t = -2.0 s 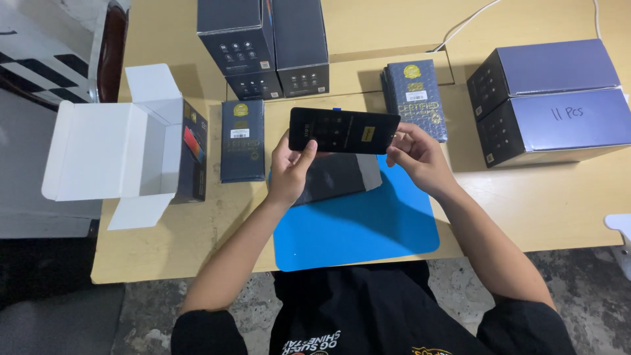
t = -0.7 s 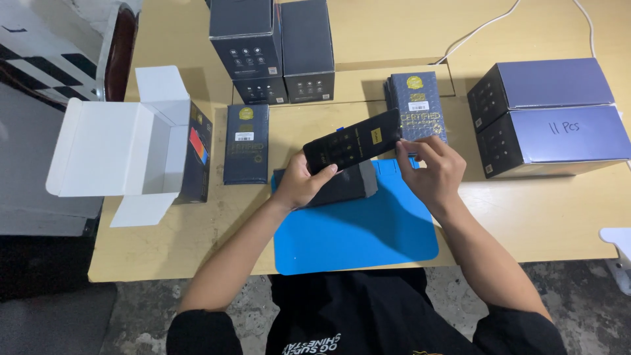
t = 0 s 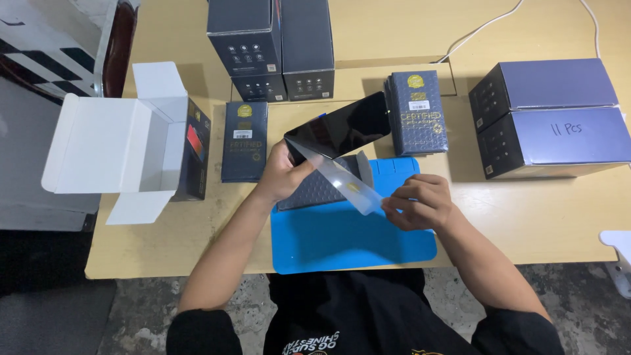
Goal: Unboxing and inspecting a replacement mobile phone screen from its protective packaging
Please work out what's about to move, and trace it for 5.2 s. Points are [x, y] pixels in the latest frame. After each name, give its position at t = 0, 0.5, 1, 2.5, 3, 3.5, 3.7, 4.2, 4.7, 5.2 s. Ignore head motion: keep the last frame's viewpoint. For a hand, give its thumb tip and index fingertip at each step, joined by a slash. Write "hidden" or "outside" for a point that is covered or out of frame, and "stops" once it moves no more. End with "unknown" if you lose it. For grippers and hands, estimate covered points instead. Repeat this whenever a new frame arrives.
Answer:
replacement phone screen with orange flex cable: [340, 129] [340, 144] [336, 152] [343, 156] [348, 168] [351, 169] [350, 168] [350, 167] [351, 167] [357, 171]
clear protective film with yellow label: [337, 177] [347, 186] [344, 195] [353, 154] [351, 156] [352, 159] [353, 158] [353, 155] [354, 156] [360, 165]
clear tape strip with blue tab: [322, 115] [322, 127] [320, 135] [335, 134] [341, 142] [342, 144] [340, 143] [343, 143] [341, 143] [348, 147]
left hand: [321, 158]/[320, 133] [316, 176]/[315, 122] [312, 192]/[314, 133] [317, 155]/[327, 144] [320, 149]/[326, 153] [324, 136]/[325, 156] [326, 135]/[324, 157] [322, 142]/[326, 154] [321, 140]/[321, 157] [327, 151]/[339, 163]
right hand: [382, 203]/[385, 205] [407, 174]/[405, 175] [402, 181]/[403, 181] [398, 159]/[399, 164] [407, 146]/[404, 153] [406, 154]/[406, 163] [405, 153]/[403, 161] [407, 145]/[402, 149] [406, 150]/[404, 156] [416, 145]/[411, 153]

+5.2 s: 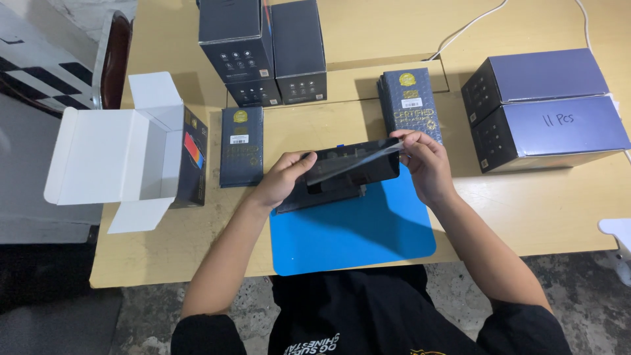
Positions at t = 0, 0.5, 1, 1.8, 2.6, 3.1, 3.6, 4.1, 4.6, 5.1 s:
replacement phone screen with orange flex cable: [350, 169] [347, 169] [350, 144] [350, 144] [346, 131] [355, 161] [376, 185] [358, 161] [339, 145] [342, 146]
clear protective film with yellow label: [354, 163] [363, 162] [354, 146] [353, 142] [346, 131] [355, 161] hidden hidden hidden hidden
clear tape strip with blue tab: [340, 146] [343, 148] [328, 130] [337, 132] [326, 122] [342, 142] [357, 161] [371, 179] [356, 156] [358, 158]
left hand: [319, 151]/[332, 162] [314, 159]/[328, 166] [305, 148]/[317, 161] [327, 148]/[343, 145] [304, 141]/[325, 141] [304, 143]/[328, 150] [339, 176]/[370, 190] [355, 179]/[359, 171] [336, 162]/[333, 138] [340, 169]/[341, 150]
right hand: [408, 141]/[404, 149] [422, 148]/[419, 153] [409, 137]/[405, 141] [346, 190]/[337, 165] [397, 138]/[391, 113] [390, 158]/[396, 158] [398, 155]/[405, 158] [391, 146]/[391, 120] [359, 164]/[365, 150] [364, 163]/[366, 159]

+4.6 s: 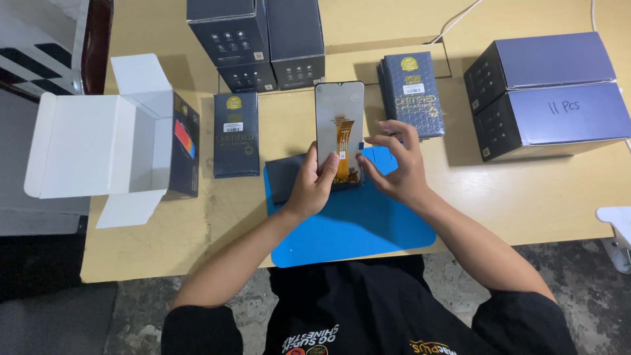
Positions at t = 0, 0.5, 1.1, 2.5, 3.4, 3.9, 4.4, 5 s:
replacement phone screen with orange flex cable: [340, 134] [342, 135] [347, 137] [332, 130] [336, 130] [351, 113] stops
clear tape strip with blue tab: [358, 146] [359, 148] [362, 151] [357, 154] [359, 146] [369, 128] [370, 122] [366, 126]
left hand: [337, 152]/[333, 127] [341, 159]/[341, 139] [342, 158]/[330, 139] [352, 183]/[343, 140] [342, 181]/[334, 131] [359, 172]/[355, 187] [356, 167]/[357, 190] [356, 165]/[349, 183]
right hand: [361, 154]/[367, 140] [365, 152]/[367, 149] [363, 154]/[364, 157] [361, 178]/[356, 165] [359, 175]/[354, 161] [367, 159]/[363, 152] [372, 150]/[364, 140] [360, 159]/[358, 146]

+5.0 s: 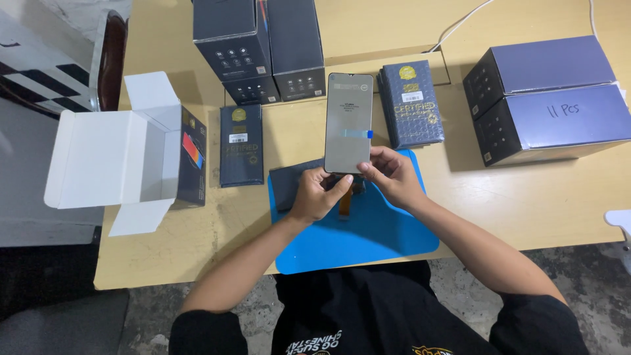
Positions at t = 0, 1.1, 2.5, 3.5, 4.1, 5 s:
replacement phone screen with orange flex cable: [349, 123] [353, 124] [371, 105] [336, 142] [331, 165] [355, 128]
clear tape strip with blue tab: [364, 134] [366, 141] [386, 121] [355, 150] [348, 165] [372, 140]
left hand: [354, 172]/[348, 190] [361, 184]/[359, 176] [367, 211]/[368, 193] [352, 185]/[365, 191] [357, 190]/[358, 187] [344, 180]/[344, 160]
right hand: [359, 166]/[357, 153] [356, 175]/[358, 159] [376, 148]/[375, 138] [367, 166]/[358, 172] [361, 175]/[346, 184] [373, 164]/[365, 164]

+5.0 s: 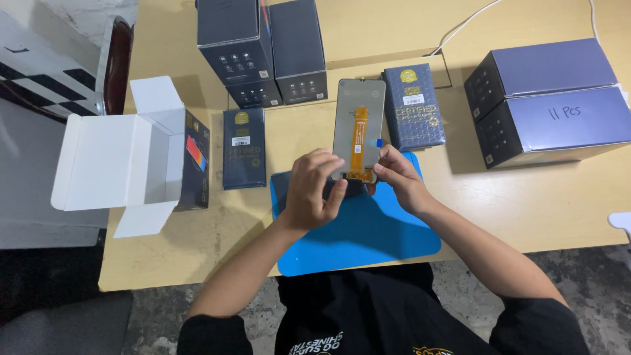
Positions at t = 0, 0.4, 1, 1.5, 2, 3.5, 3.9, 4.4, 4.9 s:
replacement phone screen with orange flex cable: [358, 130] [353, 138] [361, 126] [362, 122] [353, 129] [385, 99] [389, 97] [338, 143] [341, 145]
clear tape strip with blue tab: [375, 142] [371, 154] [377, 143] [378, 137] [370, 142] [398, 116] [402, 114] [358, 154] [359, 154]
left hand: [347, 183]/[347, 163] [337, 171]/[340, 166] [360, 186]/[363, 171] [346, 180]/[349, 201] [364, 180]/[352, 199] [368, 196]/[360, 173] [361, 197]/[352, 168] [334, 174]/[334, 158] [340, 173]/[342, 160]
right hand: [376, 166]/[367, 166] [371, 173]/[366, 176] [377, 164]/[368, 163] [379, 160]/[371, 158] [370, 165]/[362, 162] [393, 140]/[386, 135] [397, 138]/[391, 134] [360, 180]/[357, 175] [360, 178]/[355, 154]

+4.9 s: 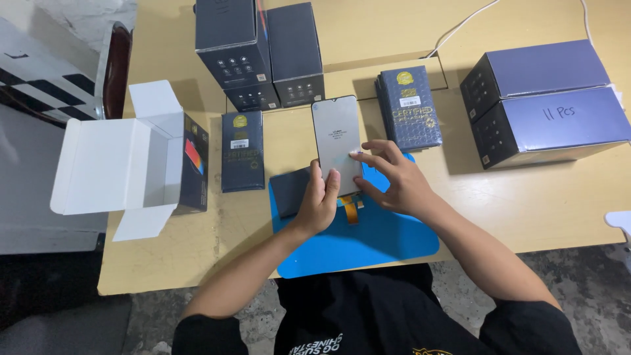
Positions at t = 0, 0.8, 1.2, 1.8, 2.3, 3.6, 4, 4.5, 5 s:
replacement phone screen with orange flex cable: [338, 146] [348, 151] [347, 156] [352, 155] [337, 152] [343, 161] stops
clear tape strip with blue tab: [356, 155] [362, 163] [361, 168] [350, 189] [310, 170] [317, 176] [353, 171] [361, 175] [361, 177]
left hand: [337, 173]/[339, 160] [345, 185]/[342, 180] [352, 189]/[342, 165] [353, 183]/[339, 162] [333, 173]/[332, 161] [341, 177]/[340, 163] [349, 189]/[338, 159] [343, 182]/[336, 159] [345, 178]/[340, 169]
right hand: [357, 179]/[352, 155] [364, 168]/[364, 158] [363, 169]/[361, 167] [353, 193]/[349, 195] [362, 187]/[349, 164] [345, 193]/[345, 166] [347, 193]/[343, 163] stops

